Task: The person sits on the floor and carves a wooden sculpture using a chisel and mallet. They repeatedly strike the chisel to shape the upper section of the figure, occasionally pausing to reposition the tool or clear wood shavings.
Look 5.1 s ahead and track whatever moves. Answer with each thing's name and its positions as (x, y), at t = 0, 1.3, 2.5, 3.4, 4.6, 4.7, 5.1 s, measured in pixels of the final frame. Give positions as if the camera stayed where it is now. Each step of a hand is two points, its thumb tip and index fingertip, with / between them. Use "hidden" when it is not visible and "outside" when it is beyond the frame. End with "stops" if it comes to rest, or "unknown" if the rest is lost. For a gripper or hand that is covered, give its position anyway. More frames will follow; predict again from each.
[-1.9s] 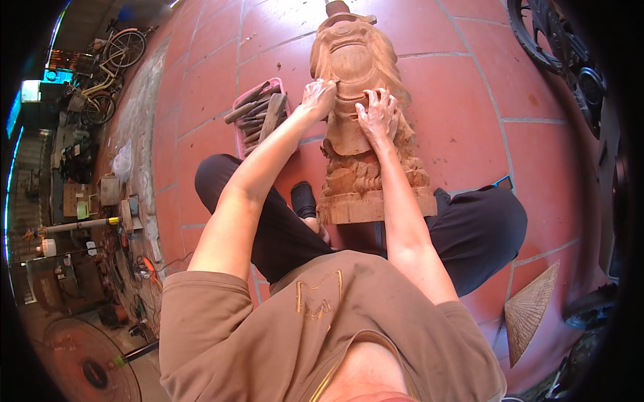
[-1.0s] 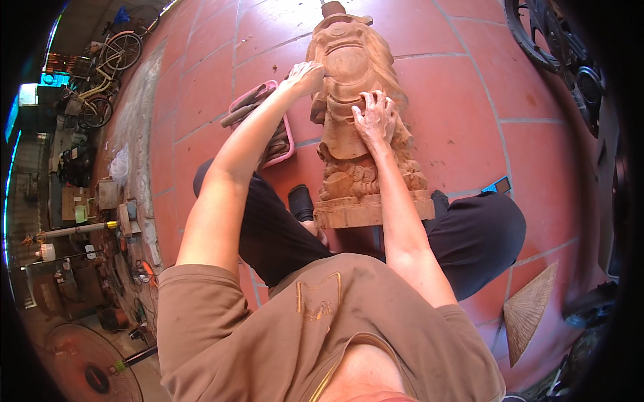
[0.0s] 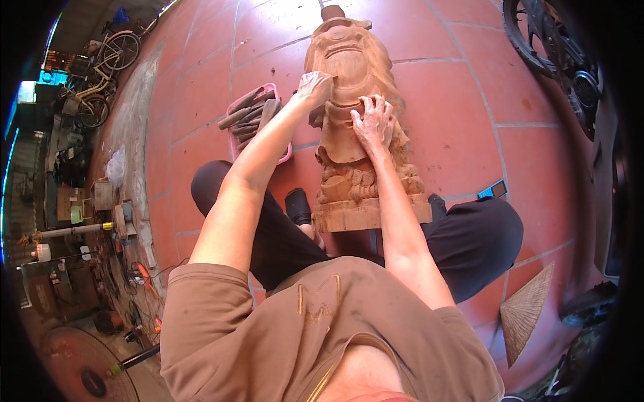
wooden-handled chisel: (322, 80) (320, 83) (316, 82) (300, 92) (302, 85) (302, 84) (314, 95)
left hand: (321, 89)/(328, 85) (323, 88)/(324, 87) (325, 85)/(327, 82) (304, 104)/(311, 89) (319, 86)/(317, 84) (319, 87)/(317, 84) (326, 93)/(323, 86)

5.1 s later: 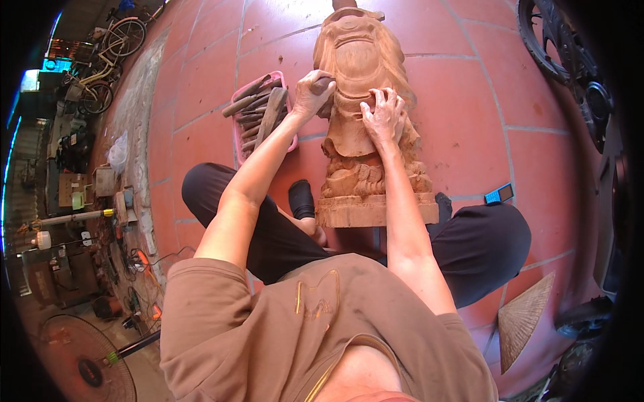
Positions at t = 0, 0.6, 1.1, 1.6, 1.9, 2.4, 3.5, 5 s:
wooden-handled chisel: (321, 84) (321, 88) (320, 87) (321, 92) (321, 90) (315, 85) (325, 74) (318, 62)
left hand: (333, 84)/(330, 76) (333, 87)/(328, 79) (332, 85)/(327, 79) (333, 91)/(329, 83) (333, 91)/(329, 83) (328, 86)/(322, 79) (337, 75)/(332, 66) (331, 67)/(327, 60)

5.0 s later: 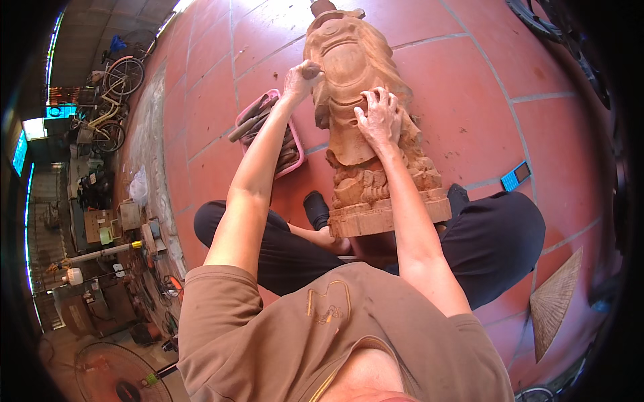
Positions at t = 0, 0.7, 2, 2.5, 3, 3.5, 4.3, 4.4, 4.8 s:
wooden-handled chisel: (311, 72) (307, 66) (312, 68) (317, 98) (313, 101) (315, 105) (307, 94) (308, 95) (306, 101)
left hand: (324, 74)/(320, 69) (323, 70)/(319, 70) (324, 75)/(320, 74) (330, 97)/(323, 94) (324, 99)/(320, 98) (329, 102)/(323, 97) (315, 81)/(319, 85) (318, 82)/(320, 86) (319, 92)/(318, 92)

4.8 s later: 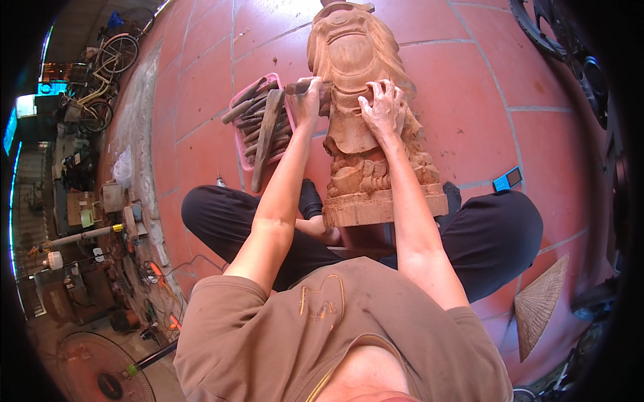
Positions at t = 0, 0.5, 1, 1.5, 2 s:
wooden-handled chisel: (305, 87) (304, 89) (305, 87) (304, 86) (314, 98)
left hand: (319, 79)/(318, 79) (319, 81)/(317, 80) (321, 80)/(322, 81) (319, 82)/(319, 83) (329, 92)/(323, 88)

